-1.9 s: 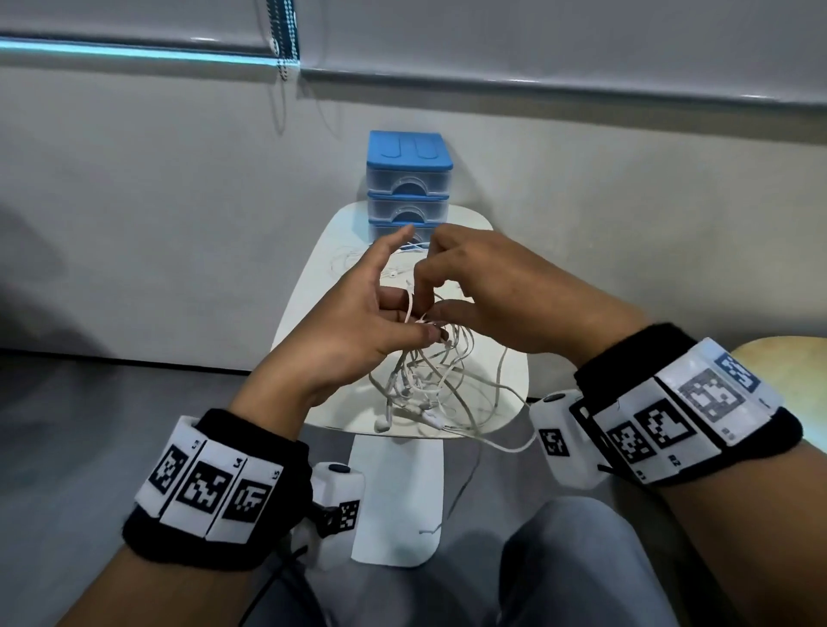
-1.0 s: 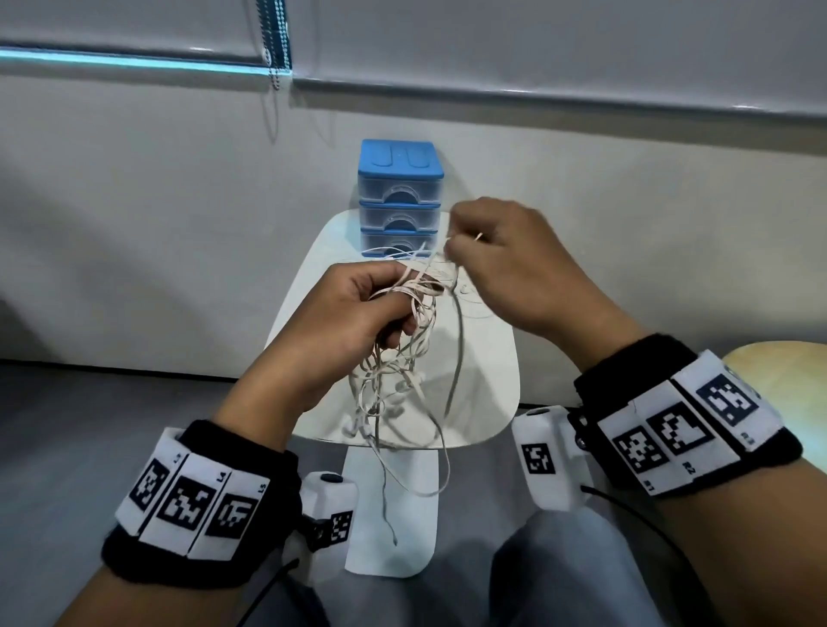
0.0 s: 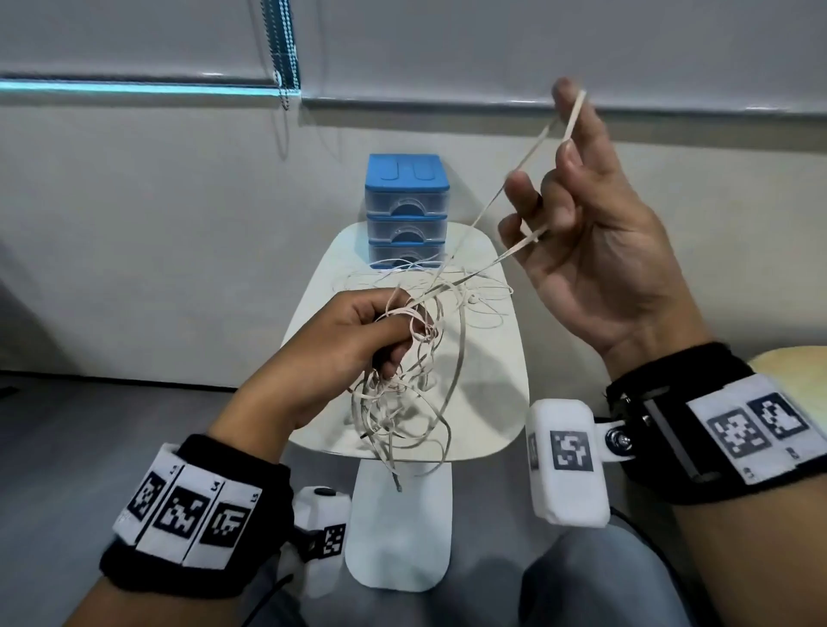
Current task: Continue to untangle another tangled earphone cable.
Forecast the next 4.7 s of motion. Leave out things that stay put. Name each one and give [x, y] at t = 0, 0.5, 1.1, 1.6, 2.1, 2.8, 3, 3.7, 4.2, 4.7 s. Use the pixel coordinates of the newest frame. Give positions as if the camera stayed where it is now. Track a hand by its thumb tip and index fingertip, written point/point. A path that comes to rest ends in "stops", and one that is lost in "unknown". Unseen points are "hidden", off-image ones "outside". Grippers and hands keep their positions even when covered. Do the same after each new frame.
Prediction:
tangled bundle of white earphones: [398, 381] [386, 376] [385, 377] [380, 370] [395, 371] [385, 371] [389, 375] [401, 387] [397, 387] [381, 382]
white flat-cable earphones: [507, 248] [502, 274] [461, 348] [509, 291] [509, 219] [470, 399] [459, 365] [465, 362] [441, 348] [440, 336]
left hand: [414, 324]/[407, 347] [404, 319]/[427, 321] [391, 328]/[410, 337] [385, 317]/[388, 334] [396, 322]/[407, 333] [386, 318]/[399, 322] [398, 321]/[415, 319] [413, 320]/[420, 314] [413, 305]/[417, 314] [418, 308]/[422, 314]
right hand: [549, 161]/[549, 104] [519, 290]/[543, 278] [448, 304]/[468, 333] [548, 179]/[565, 202] [541, 177]/[530, 217] [525, 319]/[547, 348] [453, 343]/[437, 346] [453, 322]/[464, 314] [425, 324]/[429, 326] [432, 268]/[441, 290]

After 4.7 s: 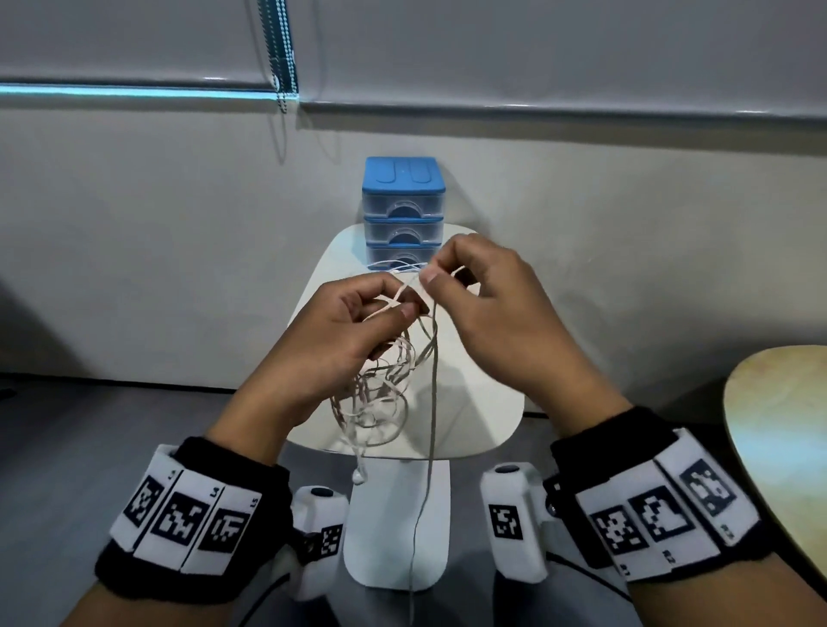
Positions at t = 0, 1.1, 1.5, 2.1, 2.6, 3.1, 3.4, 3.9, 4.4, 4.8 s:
tangled bundle of white earphones: [377, 381] [369, 377] [382, 377] [367, 374] [363, 380] [357, 383] [366, 371] [347, 375] [354, 369] [355, 369]
white flat-cable earphones: [434, 336] [446, 280] [422, 302] [409, 301] [409, 319] [494, 256] [439, 303] [523, 334] [428, 279] [512, 301]
left hand: [414, 309]/[417, 315] [424, 314]/[410, 328] [436, 309]/[408, 332] [407, 300]/[378, 328] [414, 315]/[401, 342] [401, 321]/[389, 334] [411, 294]/[405, 321] [394, 293]/[377, 317] [390, 277]/[392, 307] [393, 282]/[401, 316]
right hand: [427, 269]/[435, 291] [507, 230]/[517, 222] [441, 284]/[435, 278] [405, 293]/[394, 282] [406, 329]/[393, 317] [599, 203]/[608, 208] [431, 304]/[445, 316] [613, 187]/[630, 210] [450, 263]/[474, 286] [554, 319]/[570, 342]

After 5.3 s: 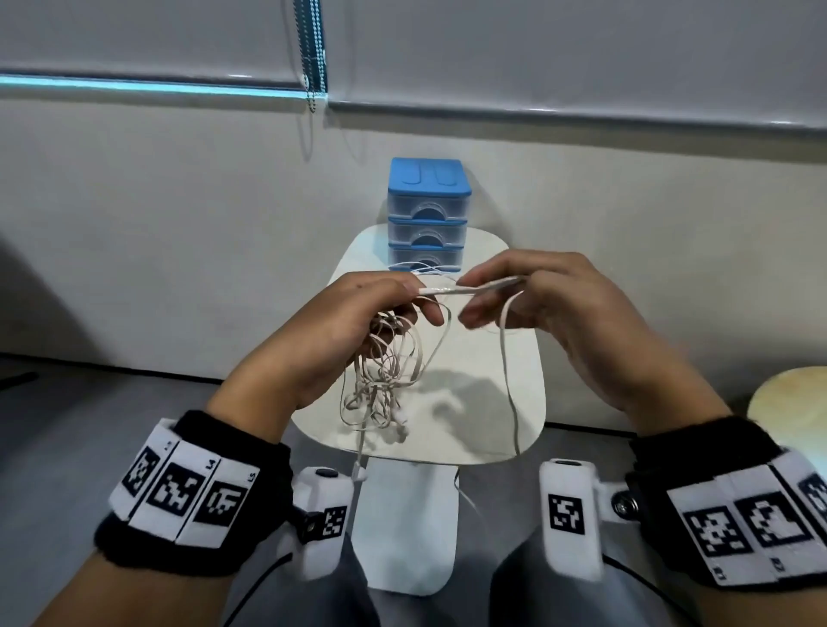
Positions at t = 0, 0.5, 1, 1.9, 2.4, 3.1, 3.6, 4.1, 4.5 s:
tangled bundle of white earphones: [381, 370] [389, 371] [395, 362] [426, 381] [421, 383] [431, 383] [384, 397] [347, 370] [357, 372]
white flat-cable earphones: [472, 288] [475, 302] [472, 293] [457, 334] [448, 327] [444, 224] [542, 197] [437, 374] [530, 334]
left hand: [411, 286]/[436, 322] [440, 292]/[446, 321] [403, 339]/[428, 297] [426, 341]/[447, 297] [443, 321]/[440, 295] [482, 307]/[500, 308] [443, 318]/[463, 300] [410, 307]/[413, 320] [419, 300]/[414, 326]
right hand: [517, 300]/[468, 293] [495, 272]/[480, 311] [505, 286]/[503, 294] [475, 340]/[473, 334] [445, 324]/[451, 327] [458, 236]/[464, 255] [565, 181]/[594, 117] [501, 340]/[482, 323] [650, 219]/[664, 197]

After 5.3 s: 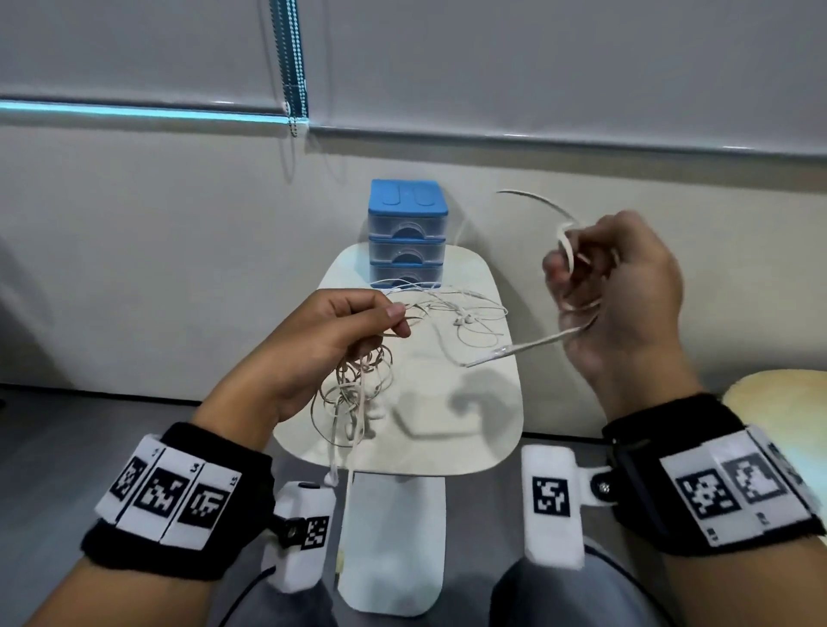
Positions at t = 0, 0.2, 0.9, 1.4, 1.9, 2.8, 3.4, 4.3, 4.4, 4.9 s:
tangled bundle of white earphones: [353, 388] [357, 385] [358, 393] [343, 409] [338, 416] [363, 401] [395, 415] [429, 419] [421, 409] [405, 402]
white flat-cable earphones: [523, 345] [491, 362] [502, 364] [460, 306] [539, 352] [430, 349] [452, 367] [480, 345] [493, 342] [476, 325]
left hand: [402, 309]/[403, 332] [408, 304]/[406, 328] [409, 314]/[409, 337] [412, 332]/[414, 357] [398, 336]/[399, 363] [389, 330]/[419, 341] [383, 371]/[416, 339] [428, 396]/[418, 395] [429, 380]/[415, 381] [420, 340]/[394, 350]
right hand: [571, 241]/[588, 256] [490, 263]/[493, 275] [522, 237]/[502, 250] [439, 312]/[439, 325] [578, 252]/[568, 272] [425, 356]/[414, 334] [449, 358]/[461, 374] [483, 329]/[490, 347] [497, 324]/[503, 342] [484, 310]/[489, 328]

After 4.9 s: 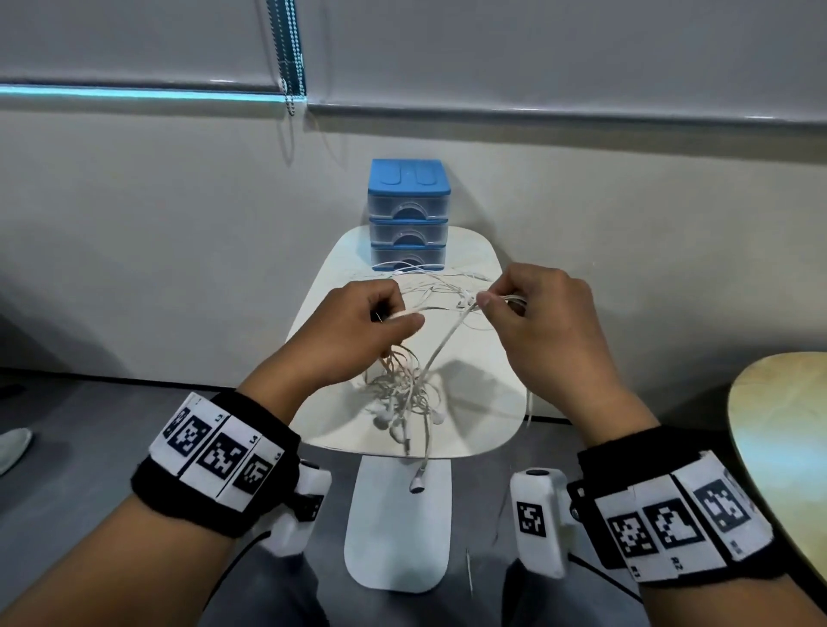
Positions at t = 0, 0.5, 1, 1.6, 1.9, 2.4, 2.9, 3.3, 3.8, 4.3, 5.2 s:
tangled bundle of white earphones: [403, 385] [416, 400] [395, 362] [387, 367] [396, 385] [400, 382] [362, 375] [366, 379] [378, 367] [386, 350] [384, 308]
white flat-cable earphones: [476, 306] [474, 299] [491, 291] [451, 363] [483, 437] [484, 443] [488, 393] [511, 335] [487, 383] [471, 379] [496, 439]
left hand: [419, 322]/[391, 333] [426, 390]/[434, 370] [418, 347]/[396, 347] [381, 348]/[392, 334] [388, 371]/[398, 338] [404, 368]/[403, 334] [358, 338]/[368, 319] [381, 349]/[388, 332] [390, 321]/[391, 337] [400, 300]/[405, 316] [392, 263]/[406, 261]
right hand: [484, 290]/[489, 309] [482, 280]/[486, 298] [508, 288]/[506, 293] [439, 336]/[442, 375] [421, 375]/[426, 395] [410, 364]/[427, 390] [485, 328]/[494, 337] [529, 260]/[541, 277] [414, 320]/[454, 293] [411, 294]/[416, 316] [377, 375]/[414, 385]

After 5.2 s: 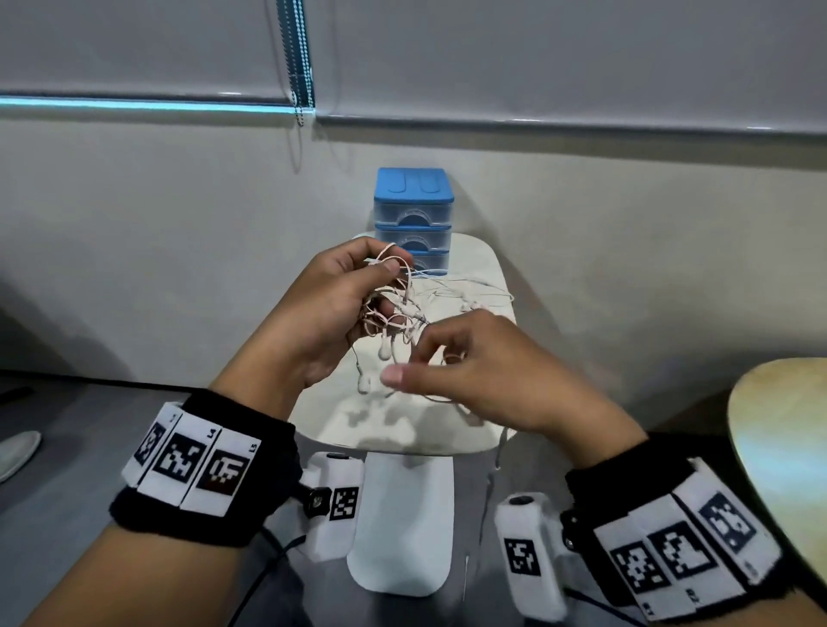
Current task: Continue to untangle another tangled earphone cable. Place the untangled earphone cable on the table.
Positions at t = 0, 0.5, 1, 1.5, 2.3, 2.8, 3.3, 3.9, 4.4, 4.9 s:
tangled bundle of white earphones: [392, 308] [368, 318] [371, 355] [368, 377] stops
white flat-cable earphones: [498, 433] [513, 317] [523, 260] [514, 292] [491, 343] [475, 333] [395, 345] [489, 124] [506, 228] [450, 245]
left hand: [398, 266]/[412, 264] [378, 306]/[384, 267] [417, 302]/[426, 310] [412, 348]/[420, 326] [459, 328]/[477, 295] [445, 259]/[437, 299] [310, 134]/[336, 168] [358, 248]/[372, 165] [528, 375]/[531, 406] [414, 263]/[416, 306]
right hand: [385, 371]/[419, 381] [487, 260]/[483, 286] [525, 189]/[505, 203] [480, 237]/[473, 263] [443, 276]/[465, 288] [437, 249]/[453, 212] [405, 389]/[411, 393] [508, 117]/[471, 134] [522, 93]/[521, 55] [542, 297]/[562, 223]

